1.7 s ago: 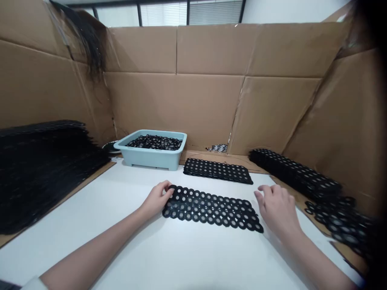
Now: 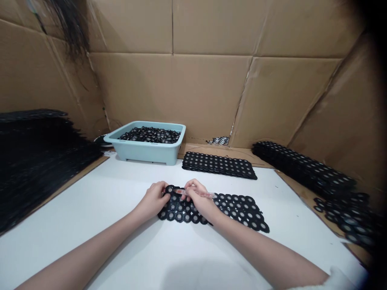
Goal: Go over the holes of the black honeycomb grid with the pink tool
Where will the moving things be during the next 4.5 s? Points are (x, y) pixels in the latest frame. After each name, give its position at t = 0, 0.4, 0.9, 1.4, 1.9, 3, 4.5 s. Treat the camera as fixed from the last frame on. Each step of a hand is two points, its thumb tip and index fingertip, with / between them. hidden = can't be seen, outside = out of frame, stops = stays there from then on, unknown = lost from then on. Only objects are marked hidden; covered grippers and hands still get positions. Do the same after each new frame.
black honeycomb grid: (214, 209) (214, 208) (214, 207) (211, 208) (211, 209) (209, 207) (205, 209)
pink pen-shaped tool: (195, 193) (199, 190) (199, 191) (203, 188) (190, 201) hidden (198, 190)
left hand: (169, 194)/(168, 196) (169, 192)/(168, 193) (172, 191)/(166, 195) (175, 193)/(165, 195) (179, 198)/(170, 203) (168, 192)/(170, 188) (168, 190)/(170, 191)
right hand: (187, 189)/(186, 189) (193, 188)/(192, 189) (194, 188)/(193, 188) (198, 178)/(192, 185) (180, 198)/(182, 195) unknown

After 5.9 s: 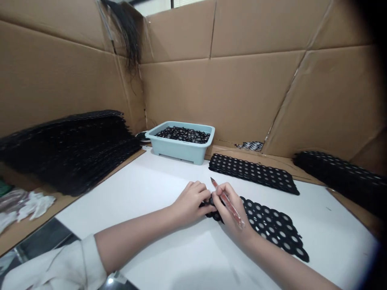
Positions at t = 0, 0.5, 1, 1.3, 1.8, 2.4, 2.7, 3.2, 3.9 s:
black honeycomb grid: (249, 219) (237, 211) (236, 211) (232, 209) (238, 211) stops
pink pen-shaped tool: (228, 204) outside (279, 202) (231, 196) (216, 196) (215, 197) (219, 199) (213, 203) (211, 204)
left hand: (218, 210)/(209, 206) (198, 188)/(202, 187) (195, 191)/(197, 186) (194, 191)/(195, 184) (194, 189)/(195, 182) (195, 190)/(195, 179) (195, 192)/(196, 182) (192, 192)/(192, 182) (194, 196)/(187, 196)
right hand: (214, 195)/(219, 199) (365, 201)/(357, 202) unknown

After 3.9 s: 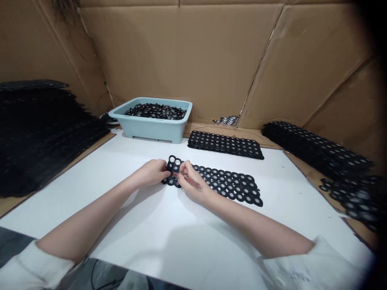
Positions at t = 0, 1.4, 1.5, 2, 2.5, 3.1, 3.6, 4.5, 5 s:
pink pen-shaped tool: (187, 179) (194, 175) (191, 177) (187, 176) (194, 178) (193, 178) (190, 182) (193, 175) (193, 173)
left hand: (171, 174)/(164, 176) (167, 171)/(160, 175) (167, 172)/(159, 175) (167, 172)/(161, 176) (165, 177)/(158, 179) (170, 178)/(163, 180) (172, 177)/(167, 179) (171, 171)/(169, 174) (172, 174)/(174, 174)
right hand: (181, 176)/(181, 174) (187, 172)/(188, 182) (185, 174)/(186, 184) (181, 172)/(184, 182) (185, 177)/(189, 186) (185, 177)/(188, 187) (183, 176)/(186, 184) (186, 171)/(187, 182) (187, 168)/(188, 179)

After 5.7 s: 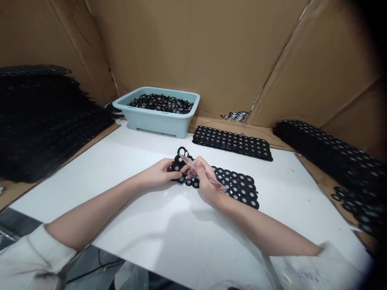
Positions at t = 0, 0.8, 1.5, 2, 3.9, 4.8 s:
black honeycomb grid: (216, 180) (217, 185) (211, 180) (209, 177) stops
pink pen-shaped tool: (203, 172) (201, 175) outside hidden (201, 167) (200, 171)
left hand: (182, 175)/(183, 175) (180, 183)/(187, 180) (178, 162)/(178, 161) (174, 164)/(175, 159) (177, 164)/(173, 163) (178, 164)/(173, 163)
right hand: (197, 162)/(189, 172) (191, 163)/(188, 176) (378, 170)/(358, 169) unknown

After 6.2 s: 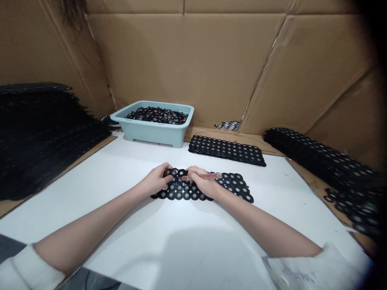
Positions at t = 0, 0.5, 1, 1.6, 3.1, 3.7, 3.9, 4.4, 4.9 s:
pink pen-shaped tool: (200, 177) (194, 190) (197, 181) (197, 186) (195, 189) (194, 188) (193, 187) (193, 186) hidden
left hand: (173, 177)/(174, 174) (175, 181)/(174, 170) (172, 178)/(174, 167) (172, 188)/(175, 173) (173, 174)/(170, 174) (170, 184)/(171, 175) (171, 183)/(171, 174) (172, 182)/(171, 172) (171, 185)/(169, 183)
right hand: (191, 173)/(194, 181) (185, 181)/(186, 187) (187, 177)/(190, 186) (187, 181)/(191, 190) (184, 181)/(181, 189) (181, 183)/(183, 190) (181, 182)/(182, 188) (181, 179)/(182, 187) unknown

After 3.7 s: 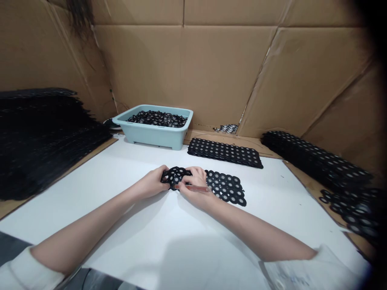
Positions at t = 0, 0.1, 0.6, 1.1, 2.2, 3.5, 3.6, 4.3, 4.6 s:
pink pen-shaped tool: (192, 188) (192, 188) (192, 186) hidden (200, 178) (201, 177) (201, 177) (195, 190) (197, 184)
left hand: (169, 184)/(170, 176) (171, 183)/(170, 174) (172, 183)/(170, 173) (170, 185)/(168, 183) (173, 186)/(173, 181) (176, 181)/(174, 182) (175, 181)/(173, 182) (177, 181)/(175, 184) (178, 182)/(177, 184)

